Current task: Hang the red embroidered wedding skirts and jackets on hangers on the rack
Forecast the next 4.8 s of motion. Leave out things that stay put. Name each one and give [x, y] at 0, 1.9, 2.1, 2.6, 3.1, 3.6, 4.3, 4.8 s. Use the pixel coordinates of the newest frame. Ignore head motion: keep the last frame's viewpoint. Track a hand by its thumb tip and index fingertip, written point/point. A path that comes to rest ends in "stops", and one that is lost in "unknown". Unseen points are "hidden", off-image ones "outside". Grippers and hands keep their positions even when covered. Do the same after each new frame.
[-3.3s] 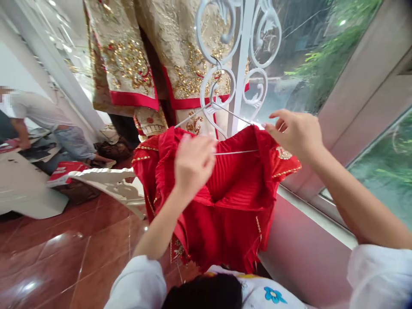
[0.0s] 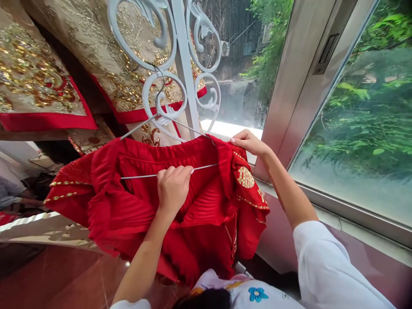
red embroidered pleated skirt: [164, 202] [185, 206] [181, 202] [184, 206] [175, 209] [181, 221] [187, 198] [190, 192]
left hand: [192, 172]/[192, 172] [200, 173]/[202, 162] [156, 205]/[140, 190] [106, 253]/[104, 248] [116, 247]/[112, 249] [182, 197]/[179, 210] [199, 241]/[199, 246] [199, 229]/[197, 222]
right hand: [230, 141]/[238, 150] [227, 127]/[230, 138] [229, 161]/[236, 143] [254, 192]/[260, 182] [225, 192]/[233, 194] [191, 194]/[204, 200] [216, 224]/[218, 219] [201, 215]/[200, 214]

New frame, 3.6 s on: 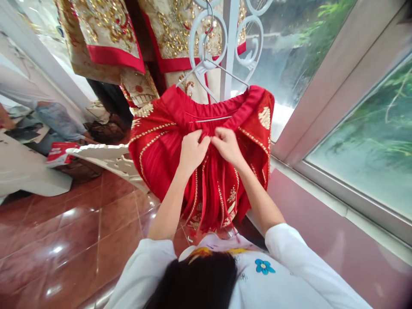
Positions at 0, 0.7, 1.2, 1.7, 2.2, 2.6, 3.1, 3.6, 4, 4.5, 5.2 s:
left hand: [206, 139]/[203, 147] [210, 185]/[209, 189] [210, 181]/[210, 176] [209, 181]/[207, 173] [206, 182]/[210, 183] [202, 183]/[206, 186] [205, 146]/[202, 154] [221, 180]/[221, 191] [197, 164]/[200, 162] [205, 158]/[201, 155] [157, 177]/[153, 179]
right hand: [213, 140]/[223, 145] [226, 175]/[228, 173] [215, 170]/[214, 170] [209, 172]/[208, 176] [210, 161]/[208, 165] [200, 153]/[197, 158] [213, 156]/[213, 163] [207, 166]/[208, 171] stops

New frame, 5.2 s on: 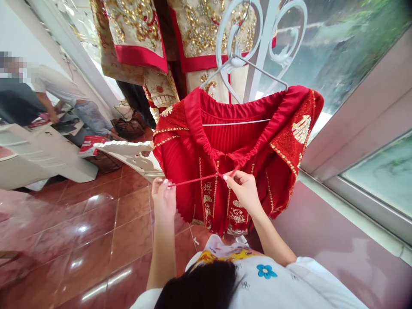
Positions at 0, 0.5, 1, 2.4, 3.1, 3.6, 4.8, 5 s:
red embroidered pleated skirt: [229, 159] [229, 163] [226, 161] [226, 166] stops
left hand: [170, 182]/[166, 183] [231, 168]/[230, 179] [154, 123]/[152, 132] [229, 132]/[219, 129] [195, 104]/[197, 105] [243, 109]/[232, 113] [216, 112]/[210, 111] [215, 115]/[208, 112]
right hand: [224, 176]/[223, 180] [230, 173]/[238, 183] unknown

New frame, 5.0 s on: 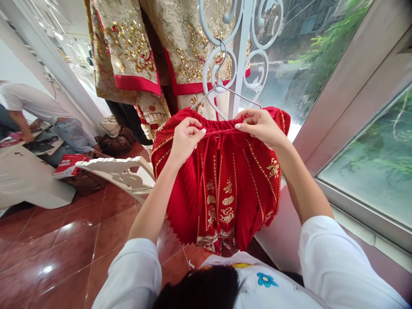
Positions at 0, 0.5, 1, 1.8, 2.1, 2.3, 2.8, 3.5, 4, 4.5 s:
left hand: [206, 131]/[199, 129] [220, 135]/[220, 131] [221, 133]/[220, 139] [243, 105]/[251, 103] [243, 97]/[245, 104] [243, 96]/[245, 102] [258, 105]/[259, 109] [264, 103]/[261, 110] [179, 88]/[184, 89] [180, 106]/[184, 111]
right hand: [237, 126]/[237, 124] [238, 131]/[239, 130] [222, 145]/[223, 151] [270, 115]/[261, 114] [267, 103]/[262, 105] [275, 83]/[268, 87] [276, 112]/[268, 105] [304, 108]/[302, 124] [289, 106]/[283, 112] [267, 92]/[276, 107]

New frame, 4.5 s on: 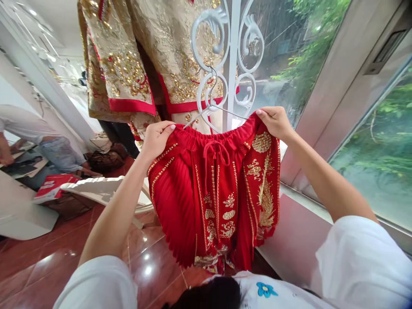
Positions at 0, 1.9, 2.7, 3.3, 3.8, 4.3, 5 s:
red embroidered pleated skirt: [216, 189] [218, 183] [188, 204] [213, 200] [173, 214] [210, 179] [222, 169]
left hand: [175, 125]/[179, 129] [157, 175]/[139, 163] [69, 155]/[75, 170] [159, 176]/[162, 173] [149, 167]/[154, 165] [183, 133]/[185, 124] [181, 132]/[180, 127]

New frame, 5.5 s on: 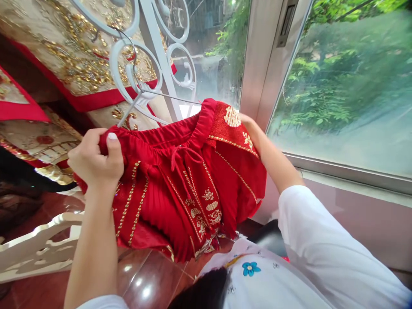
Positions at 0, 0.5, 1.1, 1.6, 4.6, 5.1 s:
left hand: [113, 134]/[111, 129] [225, 198]/[223, 185] outside outside unknown

